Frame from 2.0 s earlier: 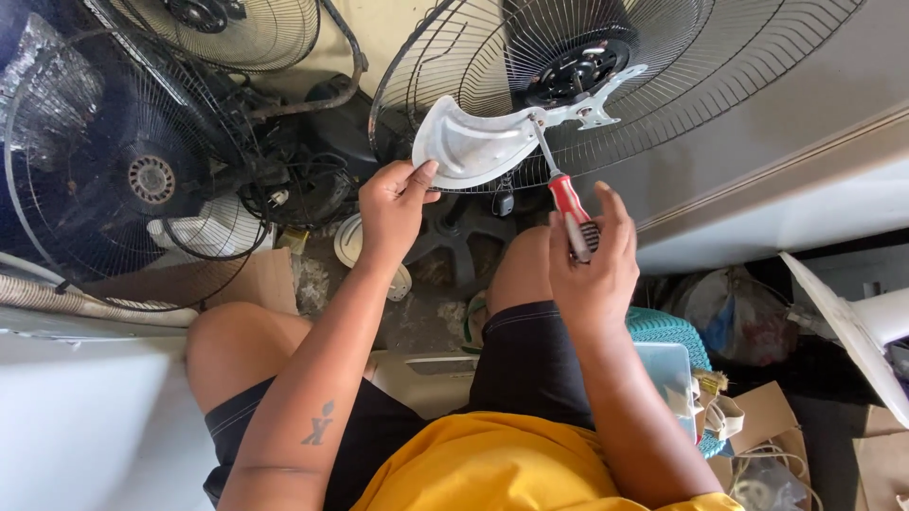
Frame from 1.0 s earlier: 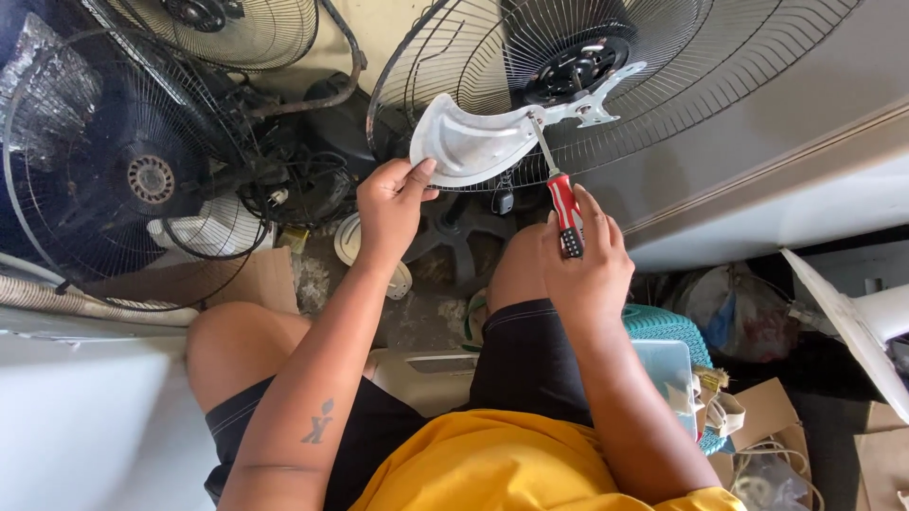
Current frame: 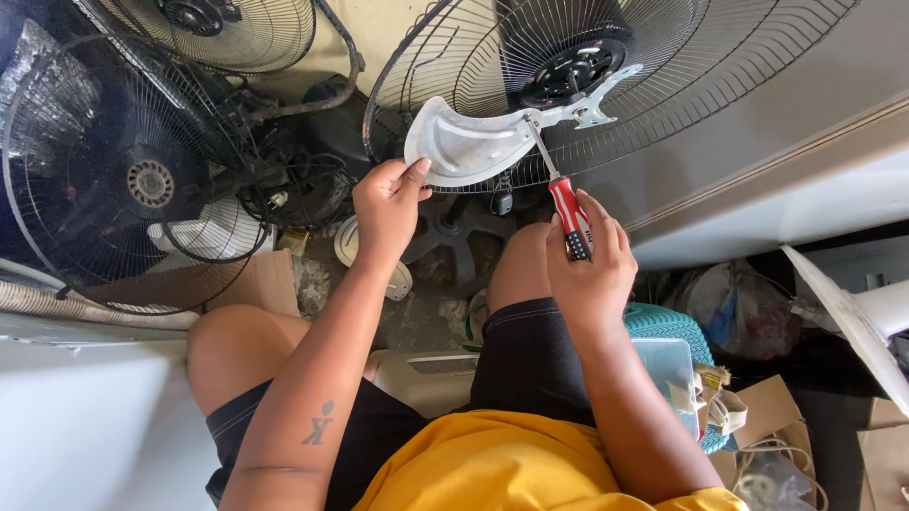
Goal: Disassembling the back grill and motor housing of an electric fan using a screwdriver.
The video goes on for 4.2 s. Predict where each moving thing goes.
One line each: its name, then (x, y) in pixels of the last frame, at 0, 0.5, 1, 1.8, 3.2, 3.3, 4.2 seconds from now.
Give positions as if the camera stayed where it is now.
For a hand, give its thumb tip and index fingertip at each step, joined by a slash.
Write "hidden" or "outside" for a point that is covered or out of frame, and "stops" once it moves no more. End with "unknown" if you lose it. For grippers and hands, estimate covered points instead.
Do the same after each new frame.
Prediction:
right hand: (557, 218)/(580, 192) (559, 217)/(581, 192) (557, 217)/(580, 191) (556, 219)/(579, 193) (546, 216)/(579, 195) (542, 227)/(583, 198) (539, 221)/(561, 189)

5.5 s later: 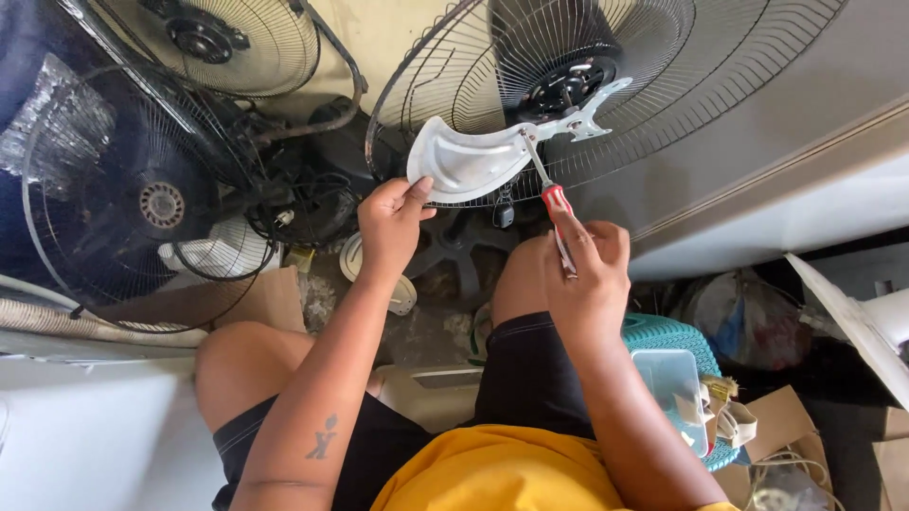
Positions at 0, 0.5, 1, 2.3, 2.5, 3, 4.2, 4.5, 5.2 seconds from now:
right hand: (555, 237)/(557, 212) (542, 234)/(556, 206) (556, 227)/(559, 207) (551, 226)/(570, 204) (561, 225)/(569, 207) (560, 224)/(562, 207) (568, 231)/(575, 216) stops

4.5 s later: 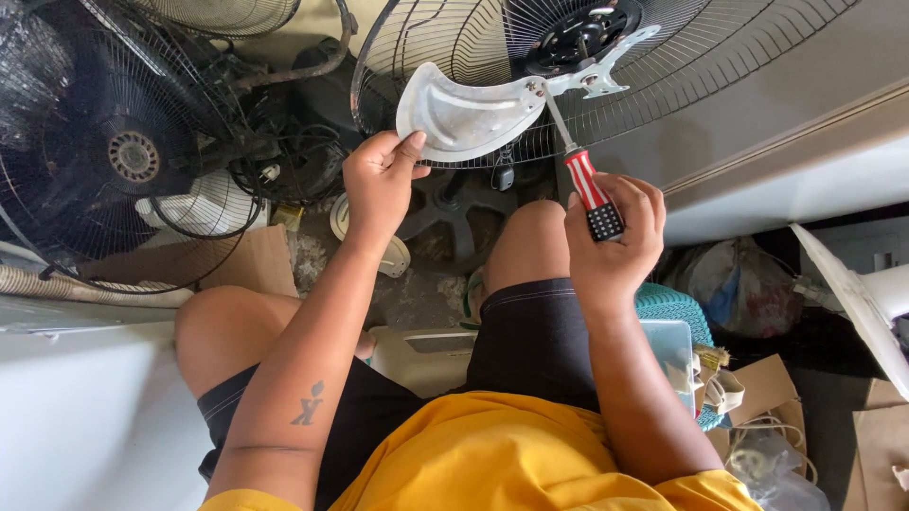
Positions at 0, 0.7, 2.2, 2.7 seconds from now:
screwdriver with stars-and-stripes handle: (579, 168) (572, 168) (551, 155) (585, 211)
left hand: (414, 138)/(415, 137) (414, 138)/(416, 139) (413, 138)/(415, 137) (419, 141)/(419, 165)
right hand: (583, 195)/(598, 179) (575, 195)/(593, 180) (553, 196)/(539, 187) (595, 233)/(632, 230)

